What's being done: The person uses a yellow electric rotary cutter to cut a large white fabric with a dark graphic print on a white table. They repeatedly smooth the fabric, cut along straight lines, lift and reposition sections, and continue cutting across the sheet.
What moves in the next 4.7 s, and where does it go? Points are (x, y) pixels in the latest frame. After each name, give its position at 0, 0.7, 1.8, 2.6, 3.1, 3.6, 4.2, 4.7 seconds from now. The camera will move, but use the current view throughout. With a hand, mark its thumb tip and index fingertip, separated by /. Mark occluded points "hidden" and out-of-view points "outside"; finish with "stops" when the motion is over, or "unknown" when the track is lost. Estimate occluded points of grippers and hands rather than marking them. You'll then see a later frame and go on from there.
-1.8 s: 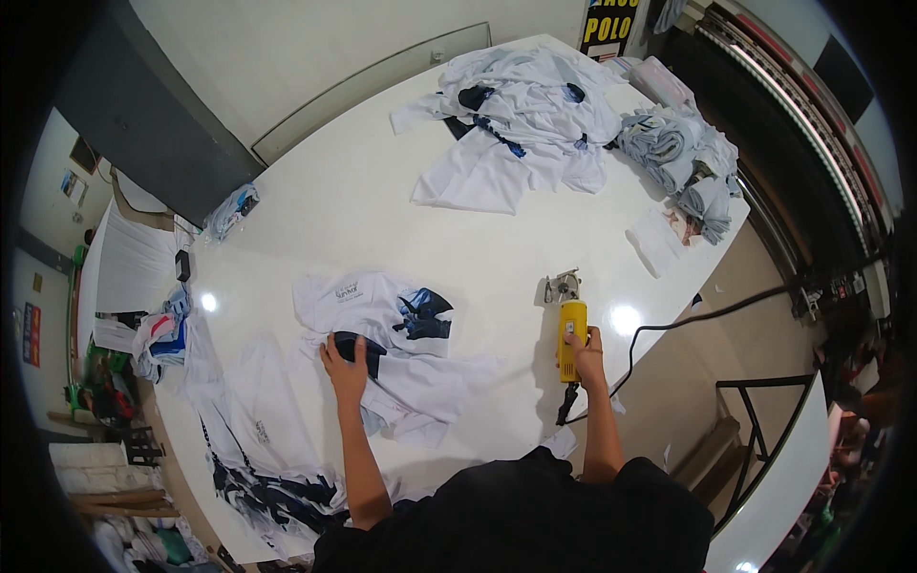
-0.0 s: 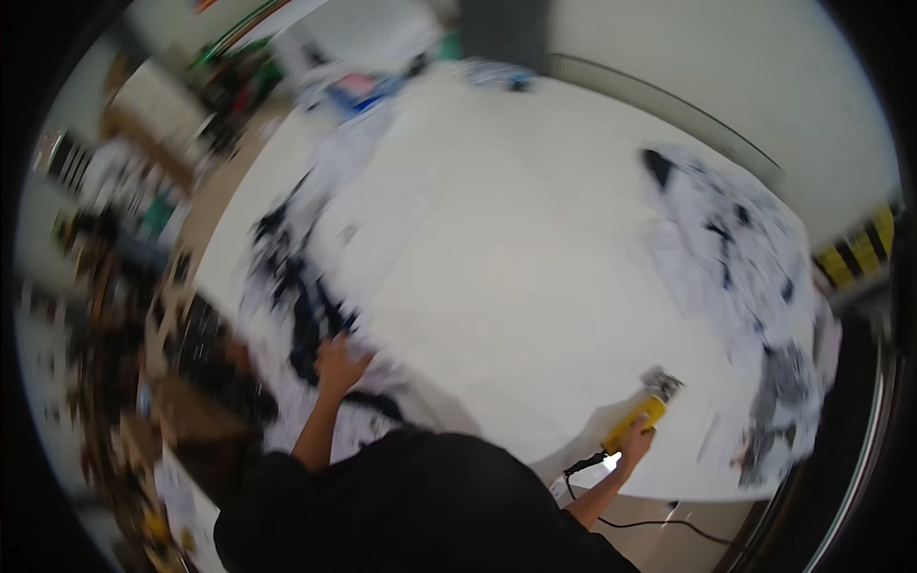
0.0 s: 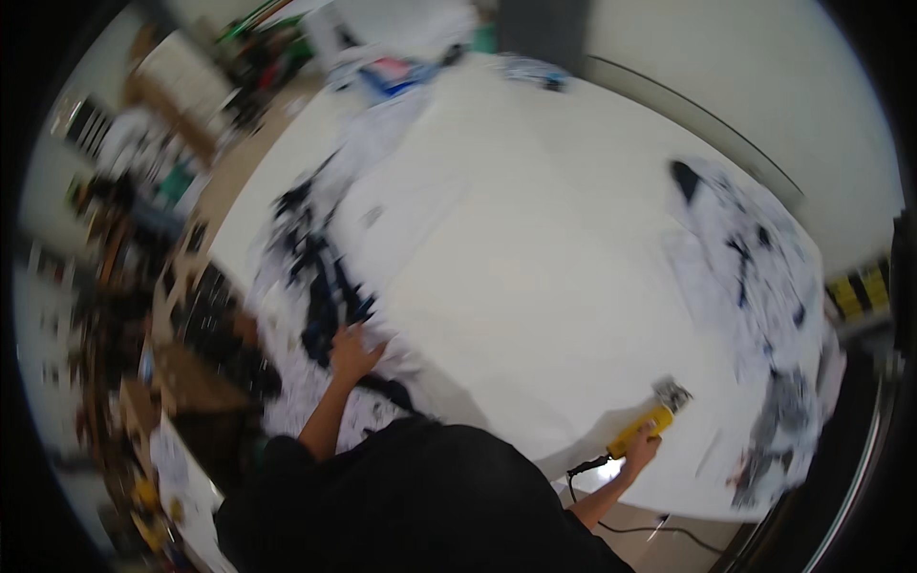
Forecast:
large white fabric sheet with dark blue print: (327, 279) (347, 281) (344, 253) (147, 200) (392, 106) (300, 5) (368, 207) (424, 211)
left hand: (379, 341)/(359, 318) (497, 342)/(503, 302) (385, 327)/(390, 310) (196, 163)/(196, 152) outside (115, 62)/(104, 56) (239, 243)/(247, 225) (257, 250)/(263, 238)
right hand: (650, 420)/(647, 431) (577, 334)/(585, 326) (509, 356)/(525, 340) (816, 460)/(830, 443) unknown

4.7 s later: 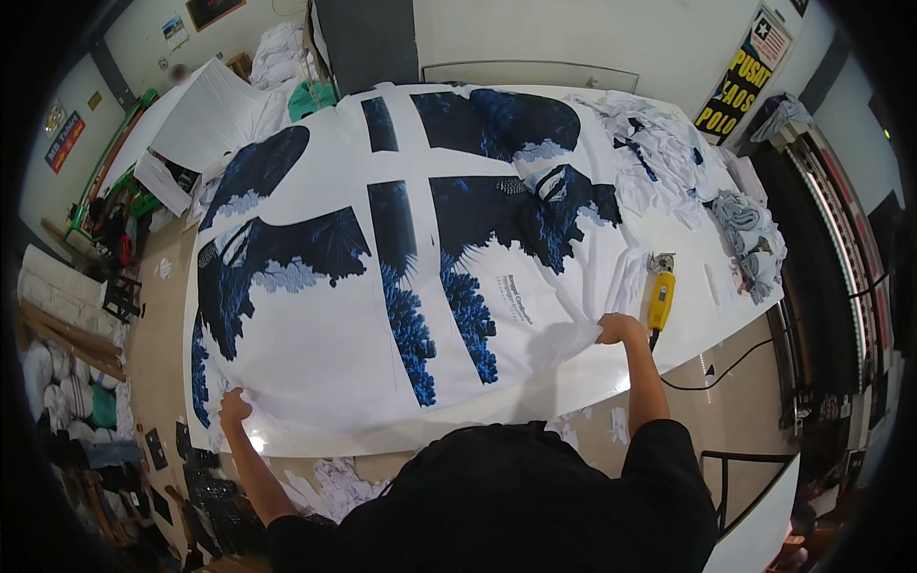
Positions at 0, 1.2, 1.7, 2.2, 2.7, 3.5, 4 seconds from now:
large white fabric sheet with dark blue print: (415, 251) (402, 256) (406, 277) (414, 291) (422, 310) (425, 323) (418, 325)
left hand: (241, 402)/(238, 388) (367, 300)/(346, 275) (375, 386)/(371, 383) (363, 324)/(332, 301) (342, 325)/(314, 300) (334, 312)/(298, 303) (333, 291)/(297, 290)
right hand: (594, 342)/(599, 331) (515, 265)/(523, 245) (552, 346)/(551, 344) (514, 287)/(524, 259) (532, 272)/(541, 248) (519, 250)/(545, 222) (513, 229)/(541, 205)

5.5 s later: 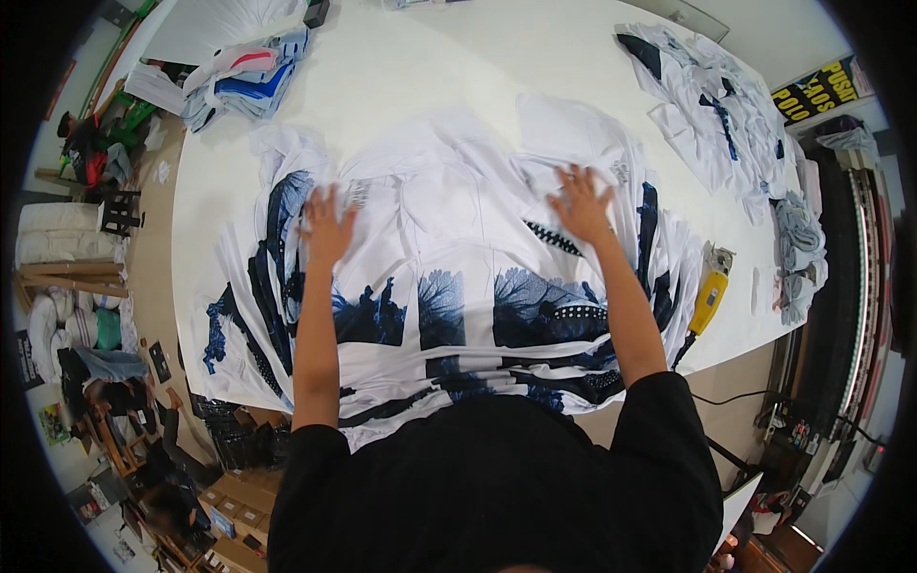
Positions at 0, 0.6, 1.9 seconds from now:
left hand: (351, 213)/(327, 190) (356, 167)/(325, 149) (360, 231)/(363, 195)
right hand: (560, 198)/(576, 169) (572, 156)/(589, 131) (585, 243)/(571, 197)

